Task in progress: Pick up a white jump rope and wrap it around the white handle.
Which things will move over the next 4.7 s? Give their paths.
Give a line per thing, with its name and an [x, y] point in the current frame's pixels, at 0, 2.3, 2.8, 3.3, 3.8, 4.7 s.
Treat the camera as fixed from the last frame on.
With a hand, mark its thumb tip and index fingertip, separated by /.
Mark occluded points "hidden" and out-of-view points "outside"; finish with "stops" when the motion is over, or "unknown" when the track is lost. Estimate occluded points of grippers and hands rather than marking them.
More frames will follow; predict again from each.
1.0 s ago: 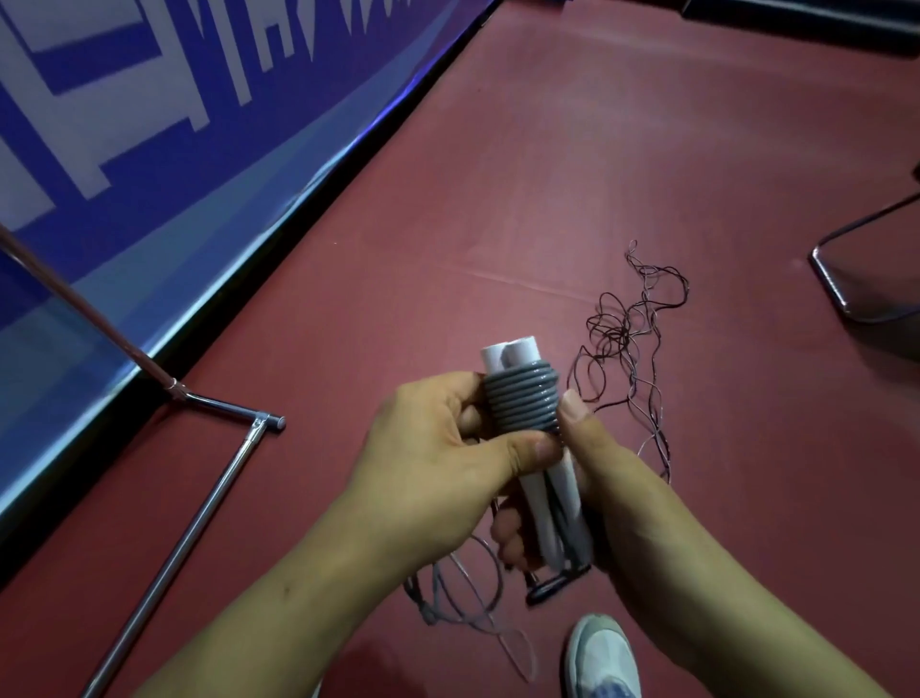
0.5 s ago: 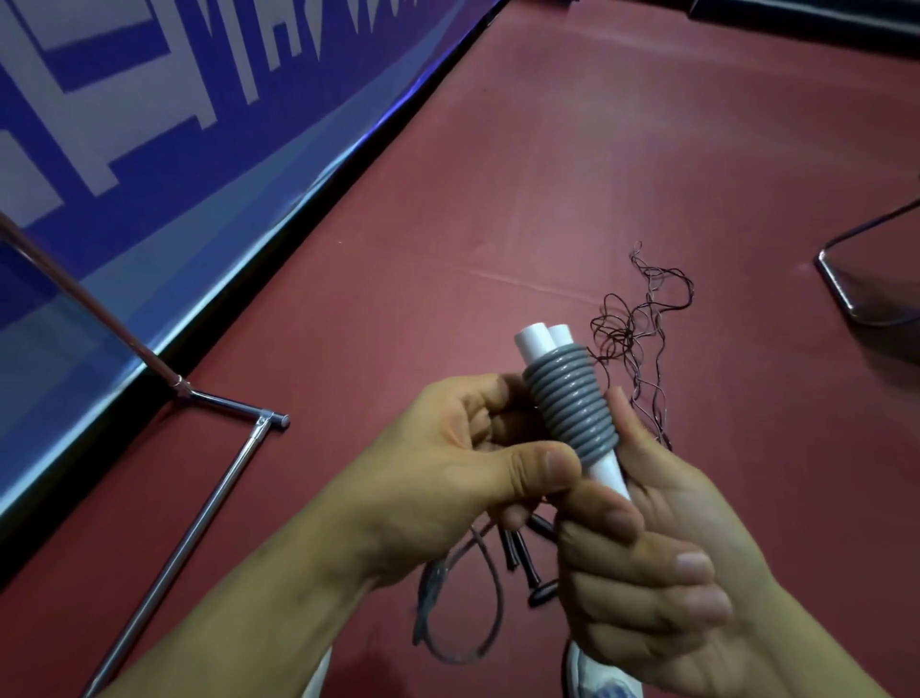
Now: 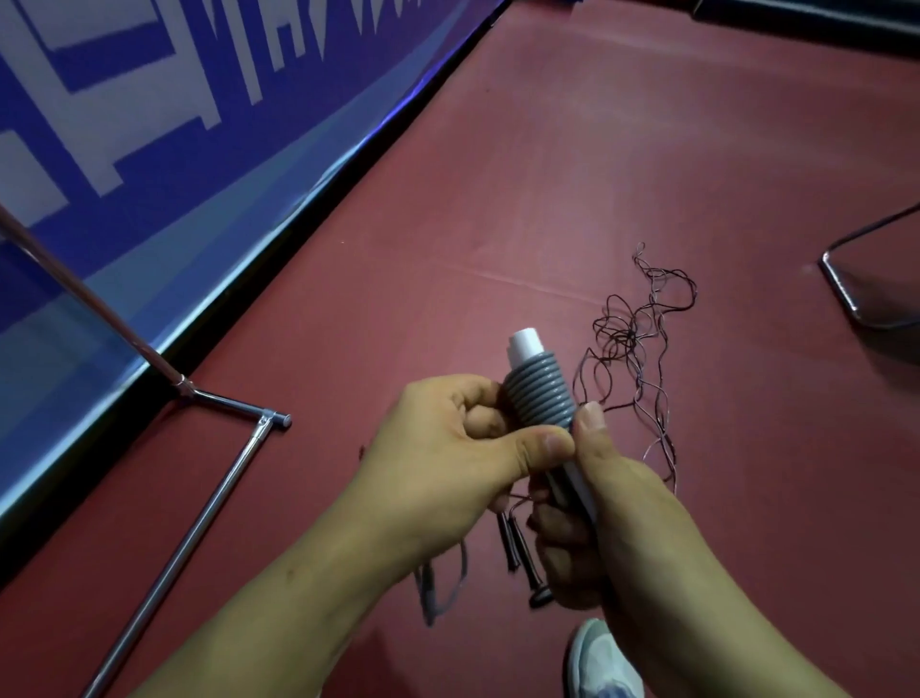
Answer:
white-handled jump rope with gray cord: [549, 417] hidden [570, 422] [582, 420] [550, 423] hidden

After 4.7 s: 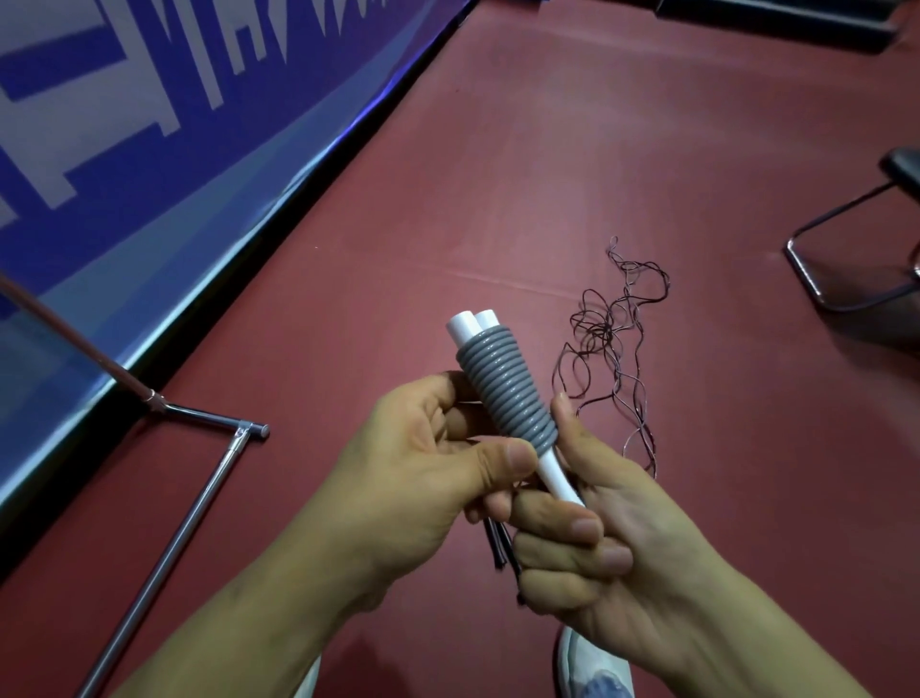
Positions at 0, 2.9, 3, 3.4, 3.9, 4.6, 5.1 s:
white-handled jump rope with gray cord: hidden [532, 430] [539, 421] [521, 428] [492, 517] [567, 428] [518, 497]

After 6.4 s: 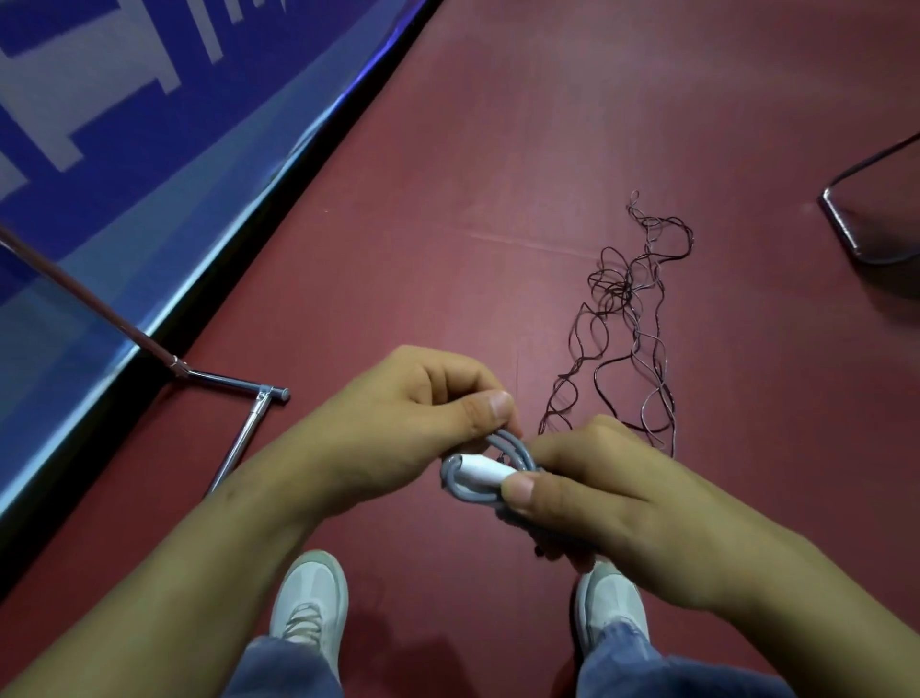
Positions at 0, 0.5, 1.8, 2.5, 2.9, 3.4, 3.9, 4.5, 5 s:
white-handled jump rope with gray cord: [506, 481] [566, 447] [533, 449] [566, 477] [575, 449] [584, 399] [561, 403] [540, 446] [536, 508]
left hand: [513, 404]/[517, 434] [514, 395]/[528, 404] [459, 358]/[552, 339] [515, 371]/[534, 441] [535, 409]/[514, 466] [521, 431]/[510, 424] [506, 403]/[491, 463] [468, 379]/[512, 386] [531, 414]/[557, 355]
right hand: [495, 474]/[520, 516] [526, 431]/[531, 432] [493, 455]/[545, 471] [505, 499]/[554, 542] [505, 440]/[539, 501] [537, 402]/[530, 383] [509, 424]/[528, 391] [480, 457]/[517, 462] [475, 544]/[548, 559]

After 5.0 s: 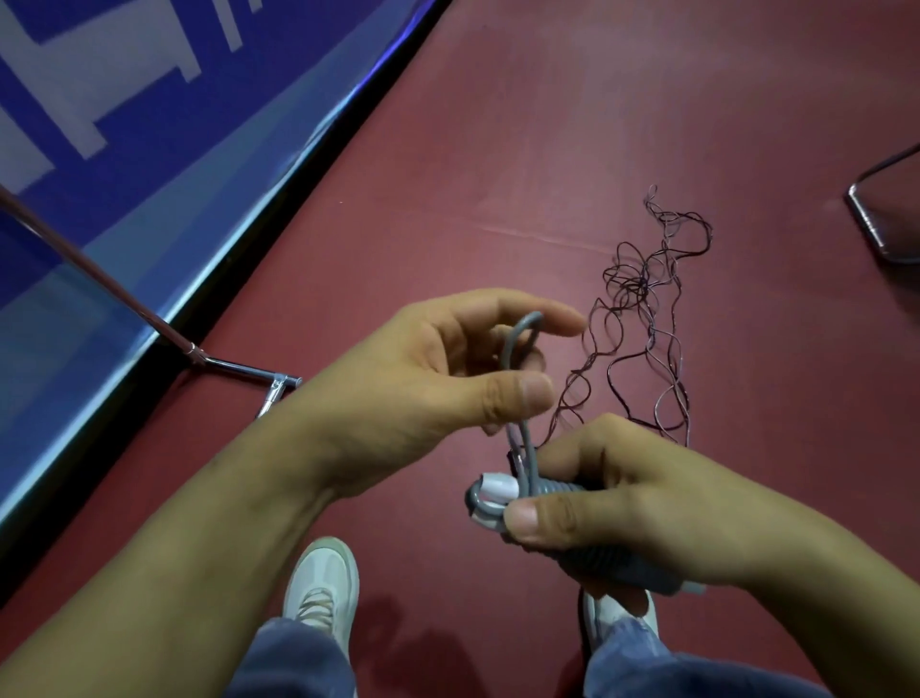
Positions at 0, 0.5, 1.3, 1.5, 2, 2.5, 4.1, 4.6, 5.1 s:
white-handled jump rope with gray cord: [561, 496] [545, 488] [614, 431] [604, 388] [576, 421] [614, 440] [588, 443] stops
left hand: [559, 403]/[584, 344] [512, 410]/[488, 409] [552, 319]/[494, 423] [555, 380]/[508, 427] [546, 364]/[505, 445] [509, 347]/[536, 346] unknown
right hand: [500, 530]/[571, 549] [472, 517]/[543, 503] [579, 354]/[554, 349] [556, 378]/[552, 376] [533, 428]/[547, 413] [570, 362]/[555, 388] [546, 362]/[530, 369] [547, 353]/[529, 384] [552, 343]/[527, 373]

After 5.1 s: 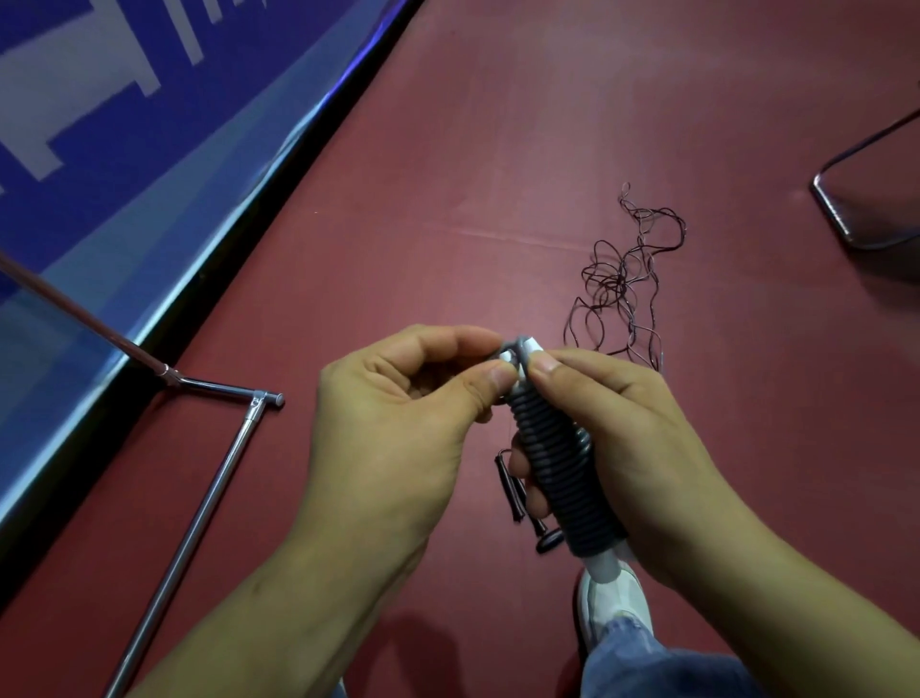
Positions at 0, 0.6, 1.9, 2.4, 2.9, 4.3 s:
white-handled jump rope with gray cord: [561, 461] [573, 467] [563, 472] [571, 476] [581, 466] [584, 505]
left hand: [520, 369]/[513, 343] [536, 361]/[531, 343] [523, 376]/[525, 360] [534, 362]/[519, 350] [543, 360]/[551, 339] [536, 376]/[532, 398]
right hand: [518, 356]/[496, 388] [533, 358]/[500, 397] [529, 344]/[494, 399] [539, 350]/[494, 407] [553, 339]/[513, 398] [508, 413]/[506, 462]

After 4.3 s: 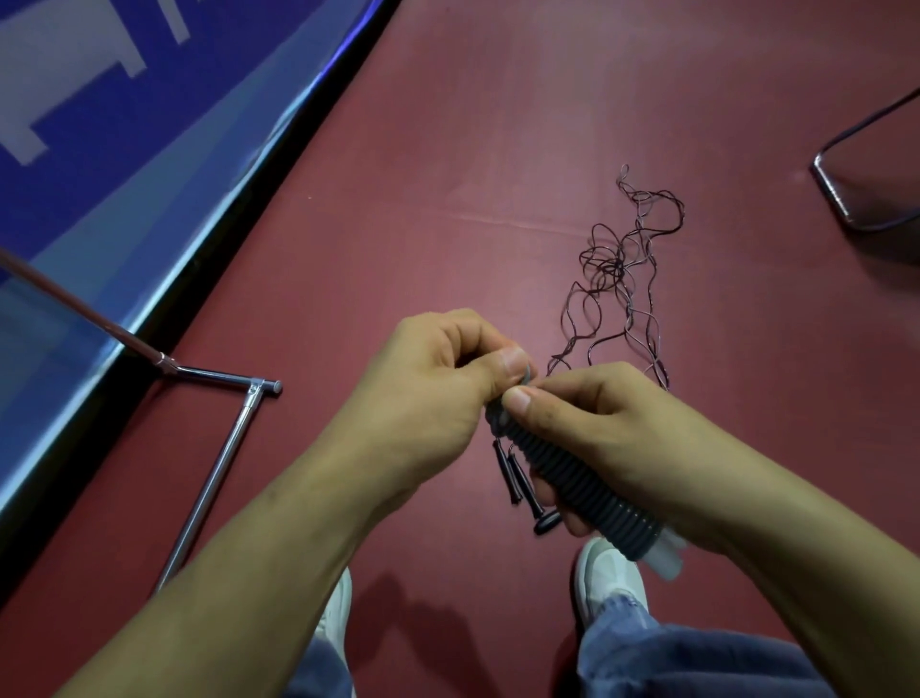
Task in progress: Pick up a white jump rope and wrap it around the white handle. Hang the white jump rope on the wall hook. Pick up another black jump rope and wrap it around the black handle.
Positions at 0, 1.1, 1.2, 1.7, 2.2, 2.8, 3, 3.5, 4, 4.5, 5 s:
white-handled jump rope with gray cord: [578, 482] [557, 489] [551, 480] [465, 438] hidden hidden hidden hidden hidden hidden hidden
black jump rope with slim handles: [516, 476] [516, 476] [516, 476] [516, 476] [516, 476] [516, 476] [516, 476] [516, 476] [516, 476] [516, 476] [532, 461]
left hand: [530, 356]/[527, 377] [523, 309]/[504, 338] [512, 278]/[495, 318] [427, 232]/[442, 250] unknown
right hand: [502, 392]/[501, 442] [484, 393]/[480, 451] [483, 382]/[479, 443] [407, 330]/[398, 360] unknown

